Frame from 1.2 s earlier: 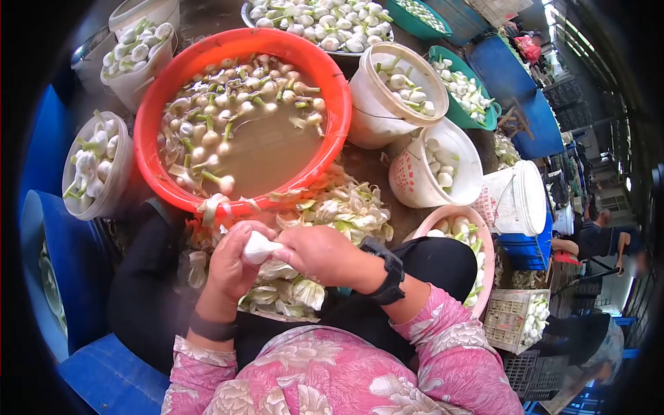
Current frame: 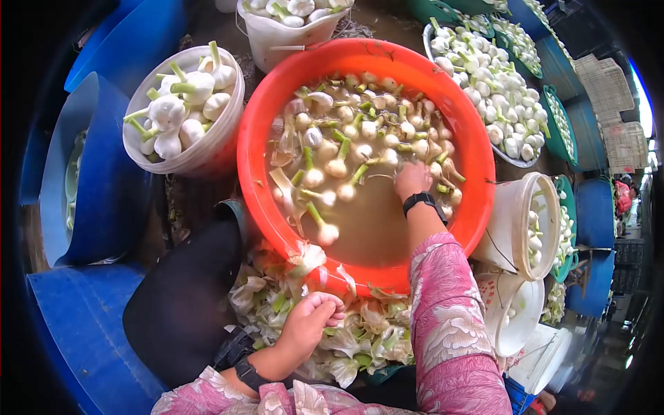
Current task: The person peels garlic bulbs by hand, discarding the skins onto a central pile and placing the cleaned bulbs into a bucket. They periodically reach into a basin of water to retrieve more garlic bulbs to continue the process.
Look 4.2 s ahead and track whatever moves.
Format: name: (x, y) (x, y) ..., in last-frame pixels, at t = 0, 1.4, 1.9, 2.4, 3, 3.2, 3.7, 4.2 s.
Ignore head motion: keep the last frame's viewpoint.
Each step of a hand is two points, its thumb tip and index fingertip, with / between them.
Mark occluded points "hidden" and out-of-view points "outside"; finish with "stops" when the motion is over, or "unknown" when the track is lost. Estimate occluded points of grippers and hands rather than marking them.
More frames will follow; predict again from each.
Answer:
garlic bulb with green stem: hidden (357, 364) (357, 352) (353, 376) (370, 387) (369, 387) (365, 362) (349, 380)
left hand: (331, 303)/(339, 305) (348, 367)/(359, 337) (341, 348)/(358, 326) (339, 355)/(367, 341) (366, 400)/(379, 372) (367, 402)/(381, 362) (338, 353)/(362, 337) (333, 384)/(368, 363)
right hand: (401, 171)/(409, 173) (362, 387)/(373, 376) (384, 369)/(389, 364) (390, 397)/(387, 389) (401, 358)/(401, 352) (389, 353)/(391, 350) (371, 389)/(356, 399) (425, 402)/(418, 414)

